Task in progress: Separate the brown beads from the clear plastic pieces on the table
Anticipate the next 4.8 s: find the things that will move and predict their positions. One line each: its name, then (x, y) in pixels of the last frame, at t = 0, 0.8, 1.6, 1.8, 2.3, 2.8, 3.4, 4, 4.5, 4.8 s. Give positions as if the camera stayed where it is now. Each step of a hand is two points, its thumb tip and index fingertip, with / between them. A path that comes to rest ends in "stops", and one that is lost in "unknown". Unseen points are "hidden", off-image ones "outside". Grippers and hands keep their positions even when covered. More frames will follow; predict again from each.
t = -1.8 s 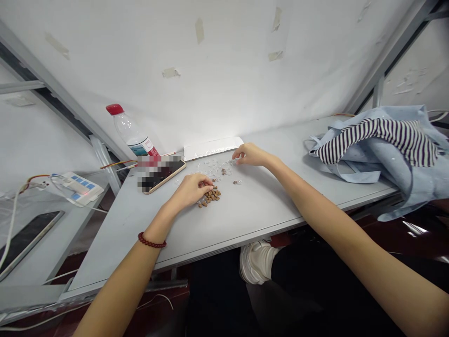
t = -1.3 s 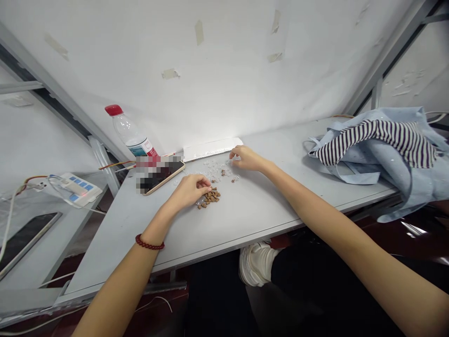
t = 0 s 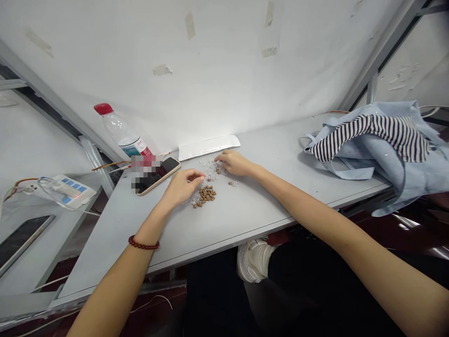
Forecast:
small clear plastic piece: hidden (211, 157) (204, 170) (203, 170) (203, 170) (201, 171) (211, 178) hidden hidden hidden
left hand: (206, 177)/(207, 179) (205, 173)/(203, 174) (202, 169)/(205, 169) (202, 169)/(206, 170) (205, 170)/(202, 169) (202, 168)/(205, 168) (201, 187)/(201, 187) (198, 194)/(203, 197) (195, 178)/(192, 177) (197, 179)/(193, 178)
right hand: (224, 163)/(215, 162) (215, 160)/(212, 160) (202, 170)/(204, 172) (202, 171)/(206, 172) (204, 168)/(208, 172) (200, 168)/(205, 174) (216, 177)/(219, 180) (201, 194)/(199, 198) (197, 199)/(195, 206) (198, 198)/(193, 199)

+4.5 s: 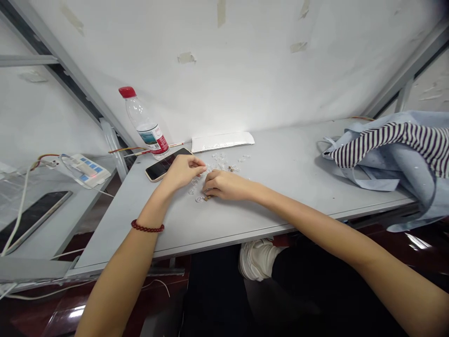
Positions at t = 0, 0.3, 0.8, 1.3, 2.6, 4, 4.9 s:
small clear plastic piece: hidden hidden hidden hidden hidden (199, 200) (211, 168)
left hand: (210, 170)/(206, 169) (211, 171)/(207, 170) (209, 176)/(206, 177) (210, 180)/(208, 177) (213, 176)/(208, 175) (204, 171)/(202, 175) (212, 171)/(209, 170)
right hand: (209, 191)/(206, 199) (210, 190)/(204, 191) (211, 186)/(211, 187) (213, 173)/(211, 175) (217, 174)/(211, 176) (200, 202)/(200, 202) (214, 170)/(210, 170)

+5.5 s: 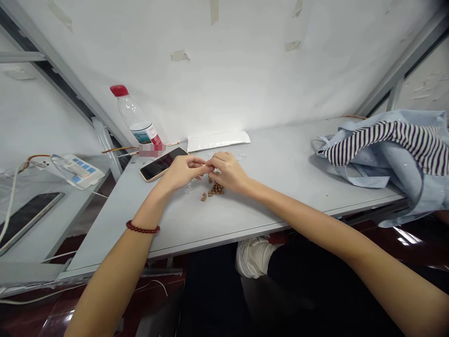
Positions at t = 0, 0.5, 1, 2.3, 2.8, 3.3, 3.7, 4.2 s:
left hand: (215, 169)/(210, 169) (214, 169)/(215, 167) (207, 197)/(208, 196) (207, 178)/(205, 180) (209, 173)/(206, 173) (209, 176)/(206, 176) (210, 177)/(206, 176) (210, 171)/(207, 170)
right hand: (211, 169)/(209, 173) (209, 168)/(209, 171) (221, 165)/(219, 168) (218, 169)/(217, 176) (220, 169)/(212, 170) (218, 173)/(211, 173) (219, 172)/(211, 174) (216, 169)/(211, 167)

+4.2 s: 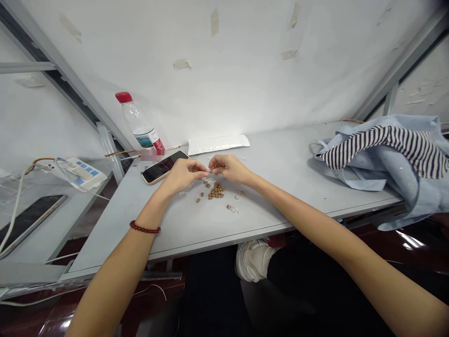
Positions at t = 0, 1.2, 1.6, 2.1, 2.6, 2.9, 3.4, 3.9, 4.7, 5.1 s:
left hand: (210, 174)/(206, 173) (218, 210)/(208, 221) (235, 169)/(221, 185) (223, 156)/(221, 168) (216, 162)/(212, 172) (228, 171)/(227, 173) (236, 175)/(237, 171) (221, 180)/(219, 184) (219, 178)/(219, 179) (223, 178)/(224, 180)
right hand: (216, 172)/(210, 171) (262, 193)/(262, 199) (253, 175)/(263, 184) (239, 146)/(240, 159) (242, 150)/(240, 153) (238, 163)/(233, 164) (243, 162)/(238, 165) (232, 183)/(228, 183) (236, 185)/(232, 183) (242, 184)/(239, 184)

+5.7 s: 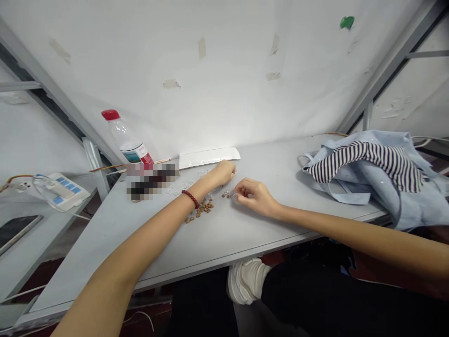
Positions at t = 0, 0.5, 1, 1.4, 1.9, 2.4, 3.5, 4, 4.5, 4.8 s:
small clear plastic piece: hidden (224, 190) (223, 188) (226, 188) (227, 191) (226, 181) hidden hidden hidden hidden
left hand: (230, 174)/(233, 180) (222, 184)/(224, 185) (224, 187)/(223, 189) (223, 189)/(225, 191) (223, 185)/(226, 188) (210, 176)/(211, 181) (209, 207)/(211, 211) (204, 212)/(209, 215) (215, 190)/(214, 198) (218, 192)/(219, 197)
right hand: (239, 197)/(236, 198) (226, 195)/(222, 196) (225, 193)/(221, 191) (229, 191)/(232, 187) (232, 192)/(234, 190) (226, 179)/(230, 180) (222, 196)/(219, 197) (220, 199)/(218, 202) (219, 200)/(218, 201) (219, 198)/(219, 198)

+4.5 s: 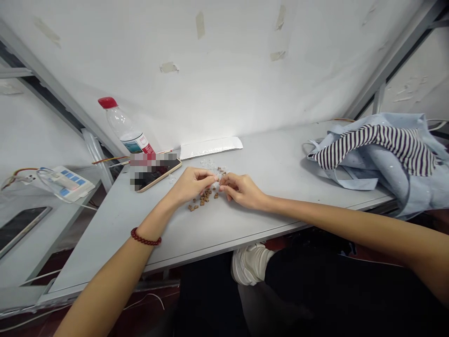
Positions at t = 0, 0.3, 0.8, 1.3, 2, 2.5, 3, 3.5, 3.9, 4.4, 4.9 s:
small clear plastic piece: (218, 184) (220, 184) (220, 189) (218, 182) (215, 164) hidden hidden hidden hidden hidden hidden
left hand: (218, 178)/(216, 186) (221, 180)/(222, 185) (223, 186)/(220, 190) (217, 184)/(214, 189) (195, 192)/(195, 192) (196, 195)/(204, 199) (201, 188)/(201, 188) (200, 165)/(199, 165) (200, 166)/(201, 165) (206, 169)/(202, 165) (174, 203)/(175, 199)
right hand: (221, 188)/(221, 189) (222, 186)/(221, 186) (223, 189)/(222, 190) (222, 183)/(220, 183) (216, 163)/(211, 162) (215, 169)/(200, 170) (211, 170)/(204, 171) (201, 170)/(199, 173) (202, 169)/(200, 172) (200, 166)/(203, 173) (205, 179)/(200, 178)

